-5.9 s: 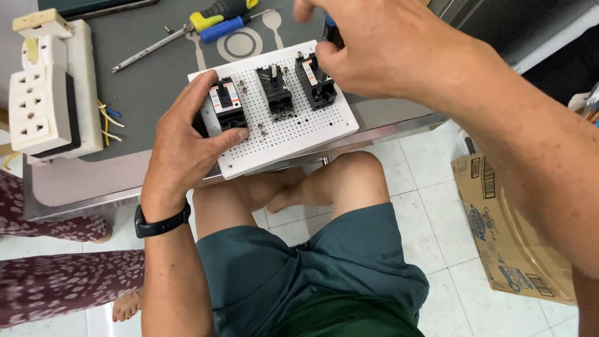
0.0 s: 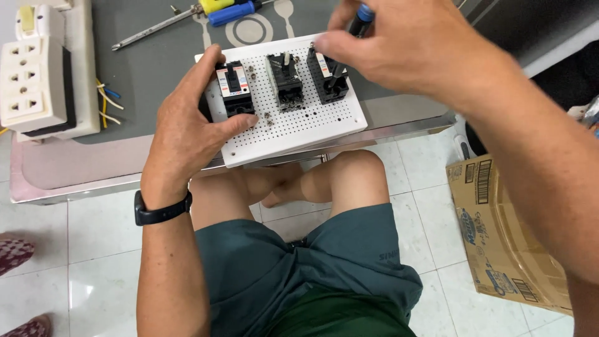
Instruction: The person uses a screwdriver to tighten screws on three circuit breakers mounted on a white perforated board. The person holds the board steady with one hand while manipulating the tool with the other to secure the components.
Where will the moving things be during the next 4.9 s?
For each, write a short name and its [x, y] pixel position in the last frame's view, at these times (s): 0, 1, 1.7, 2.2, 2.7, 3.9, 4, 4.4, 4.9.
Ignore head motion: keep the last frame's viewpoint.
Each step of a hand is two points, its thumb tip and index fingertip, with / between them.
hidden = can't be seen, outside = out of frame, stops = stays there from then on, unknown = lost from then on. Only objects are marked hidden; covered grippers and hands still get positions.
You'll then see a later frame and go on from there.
black screwdriver with blue cap: [354, 36] [348, 40] [352, 38] [355, 37] [358, 47] [355, 37] [354, 39] stops
left hand: [251, 121]/[215, 46] [252, 118]/[222, 53] stops
right hand: [332, 39]/[335, 23] [335, 27]/[361, 37] unknown

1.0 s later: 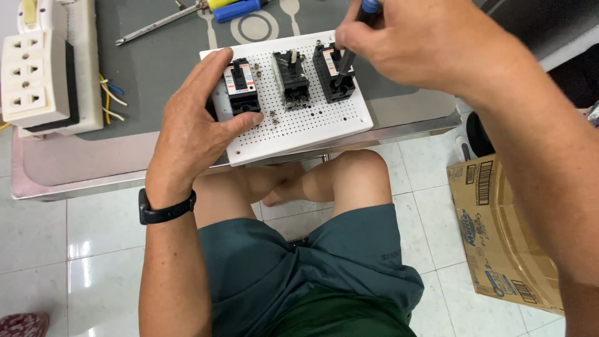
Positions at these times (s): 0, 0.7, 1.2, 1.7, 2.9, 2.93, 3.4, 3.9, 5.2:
black screwdriver with blue cap: [357, 39] [360, 37] [363, 36] [367, 46] [364, 36] [363, 38] [363, 40] [363, 41] [379, 44]

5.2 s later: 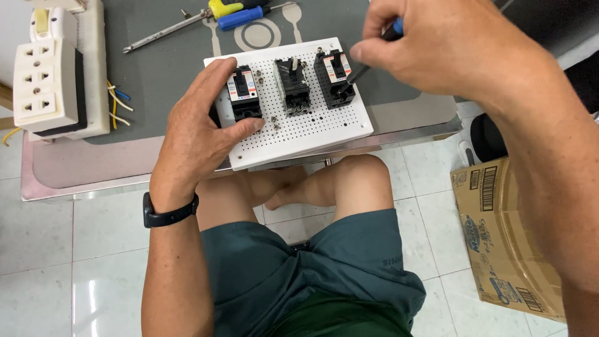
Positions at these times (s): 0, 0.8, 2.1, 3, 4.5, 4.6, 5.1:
black screwdriver with blue cap: [376, 51] [365, 41] [359, 42] [365, 39] [367, 47] [365, 45] [362, 38]
right hand: [357, 49]/[375, 56] [356, 34]/[391, 25] [358, 37]/outside [351, 46]/outside [354, 36]/[343, 3] [354, 30]/outside [346, 31]/outside

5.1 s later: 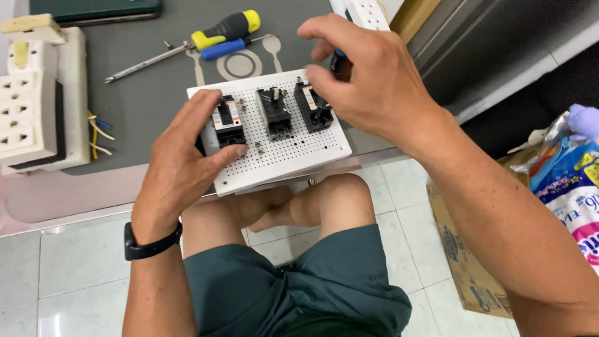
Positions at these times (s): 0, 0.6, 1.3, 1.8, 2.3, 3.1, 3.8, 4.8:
black screwdriver with blue cap: [335, 73] [333, 78] [341, 82] [338, 78] [338, 78] [340, 76] [338, 76] [337, 88]
right hand: [321, 67]/[305, 37] [326, 68]/[305, 44] [330, 64]/[333, 73] [340, 73]/[324, 59] [328, 63]/[340, 69] [345, 78]/[324, 57] [327, 78]/[325, 60] [346, 81]/[325, 67]

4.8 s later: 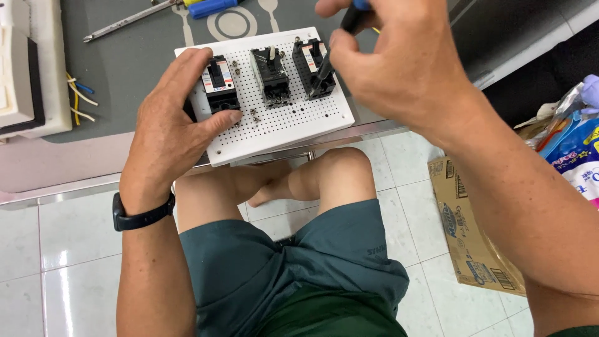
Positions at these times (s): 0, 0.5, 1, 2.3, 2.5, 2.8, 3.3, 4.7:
black screwdriver with blue cap: [341, 39] [318, 52] [314, 56] [317, 54] [318, 54] [321, 55] [323, 60] [314, 61]
right hand: [350, 32]/[328, 14] [321, 48]/[306, 33] [316, 51]/[303, 37] [317, 42]/[310, 35] [318, 40]/[311, 36] [323, 43]/[324, 47] [319, 47]/[296, 13] [316, 54]/[284, 20]

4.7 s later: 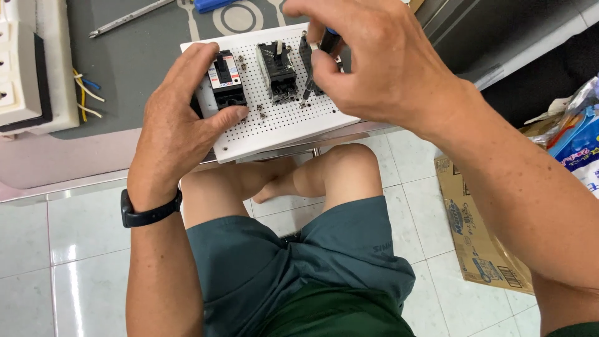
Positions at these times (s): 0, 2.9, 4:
black screwdriver with blue cap: [323, 54] [311, 57] [378, 25]
right hand: [325, 47]/[293, 12] [304, 64]/[272, 21] [360, 9]/[359, 15]

